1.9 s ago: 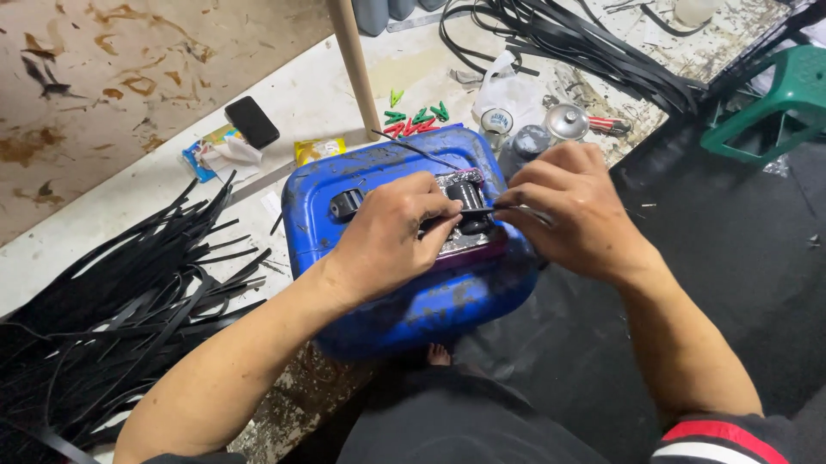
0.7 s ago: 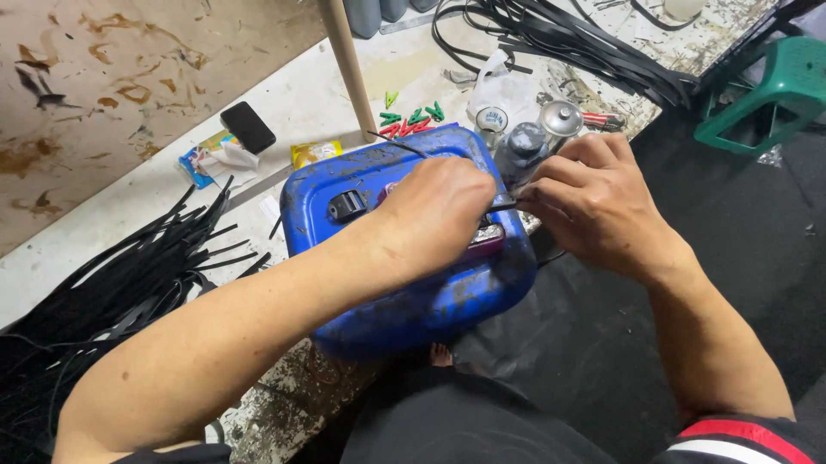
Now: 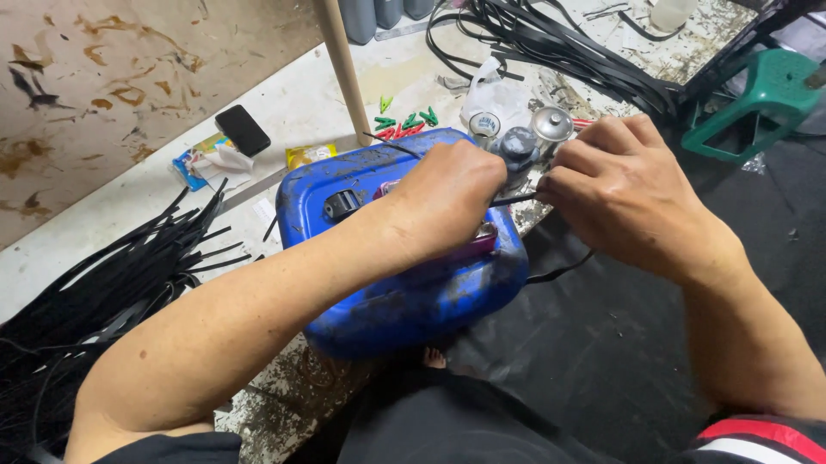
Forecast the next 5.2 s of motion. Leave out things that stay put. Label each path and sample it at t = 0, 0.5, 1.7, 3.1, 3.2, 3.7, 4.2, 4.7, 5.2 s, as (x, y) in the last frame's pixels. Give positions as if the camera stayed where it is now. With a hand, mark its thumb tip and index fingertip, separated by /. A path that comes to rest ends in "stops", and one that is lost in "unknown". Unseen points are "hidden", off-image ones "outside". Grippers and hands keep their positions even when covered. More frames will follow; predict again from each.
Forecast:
black strap: (519, 198) (508, 192) (562, 208) outside outside outside outside outside outside
left hand: (472, 190)/(476, 197) (471, 200)/(482, 200) (513, 207)/(510, 212) outside outside outside outside outside outside
right hand: (549, 183)/(558, 186) (544, 169)/(563, 186) (588, 200)/(627, 229) outside outside outside outside outside outside

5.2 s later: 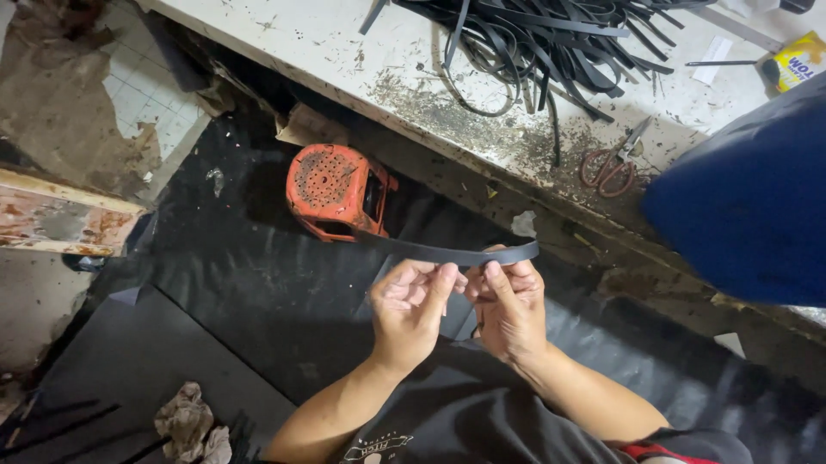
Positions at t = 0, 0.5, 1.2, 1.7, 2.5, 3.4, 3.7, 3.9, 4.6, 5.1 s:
black strap: (467, 258) (445, 265) (438, 264) (427, 265) (390, 275) (377, 286) (380, 283) (398, 283) stops
left hand: (454, 273)/(453, 275) (424, 276)/(426, 276) (407, 279)/(408, 276) (418, 280)/(416, 272) (407, 283)/(408, 275) (405, 289)/(399, 277) (406, 285)/(410, 284) (403, 291)/(409, 285) (395, 295)/(402, 301) (388, 301)/(389, 321)
right hand: (489, 262)/(486, 265) (474, 264)/(471, 264) (491, 257)/(491, 260) (478, 254)/(477, 258) (465, 266)/(466, 277) (464, 274)/(457, 278) (463, 291)/(457, 318) (474, 265)/(468, 289) (459, 268)/(446, 270) (472, 269)/(467, 269)

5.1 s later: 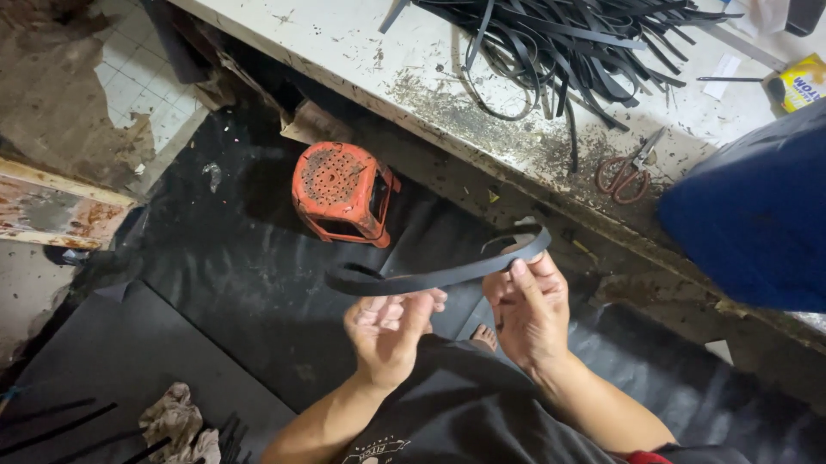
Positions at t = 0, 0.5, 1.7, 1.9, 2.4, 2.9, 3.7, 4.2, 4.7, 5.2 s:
black strap: (441, 277) (431, 282) (414, 279) (414, 282) (407, 271) (399, 262) (418, 230) (345, 221) (245, 146) outside
left hand: (429, 296)/(430, 316) (428, 300)/(430, 313) (396, 301)/(403, 324) (398, 298)/(405, 318) (376, 293)/(392, 310) (352, 287)/(370, 326) (290, 292)/(306, 327) (268, 281)/(283, 288) (202, 192)/(217, 198) (116, 51)/(149, 75)
right hand: (516, 266)/(509, 265) (498, 267)/(492, 266) (477, 262)/(475, 265) (463, 269)/(461, 273) (467, 250)/(464, 256) (472, 237)/(470, 248) (541, 194)/(550, 204) (457, 182)/(474, 193) (334, 82)/(354, 91) outside

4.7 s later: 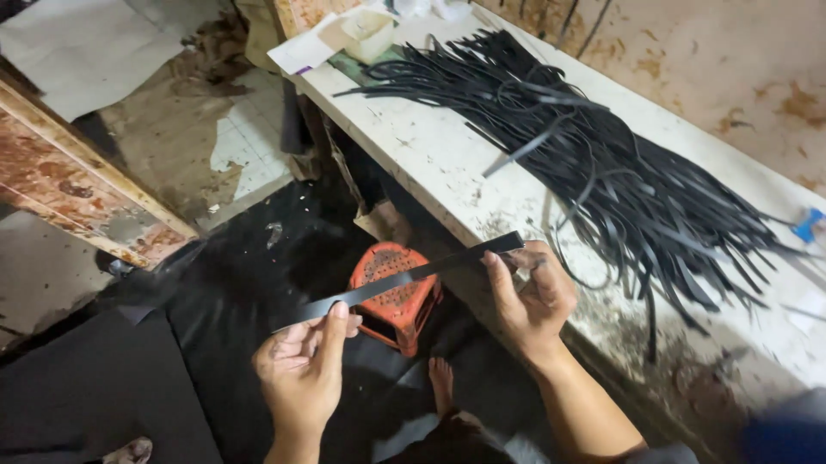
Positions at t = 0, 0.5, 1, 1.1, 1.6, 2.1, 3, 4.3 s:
black strap: (394, 281) (369, 146) (374, 66) (370, 54) outside outside outside outside
left hand: (339, 309)/(346, 316) (317, 173)/(328, 192) (319, 82)/(327, 103) (317, 69)/(325, 90) outside outside outside outside
right hand: (493, 253)/(508, 266) (454, 117)/(473, 117) (455, 42)/(469, 51) (453, 30)/(468, 39) outside outside outside unknown

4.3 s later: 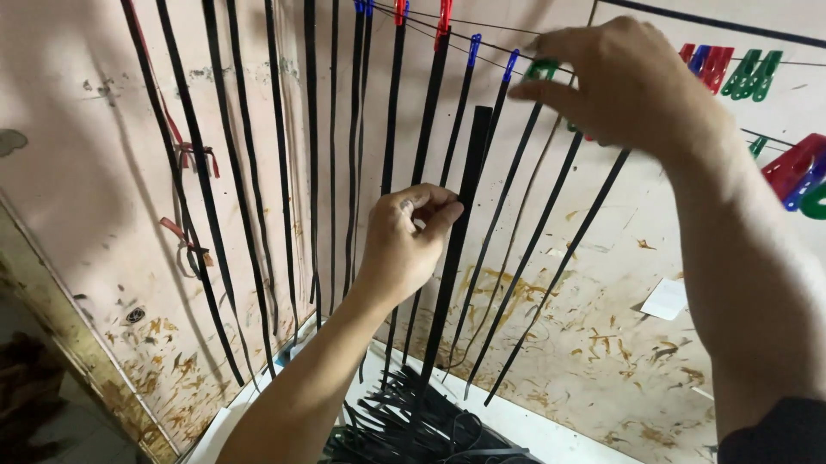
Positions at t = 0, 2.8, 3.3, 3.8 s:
black strap: (452, 258) (415, 223) (412, 234) (416, 234)
left hand: (456, 214)/(455, 210) (427, 154)/(428, 159) stops
right hand: (516, 90)/(524, 49) outside/(467, 12) unknown

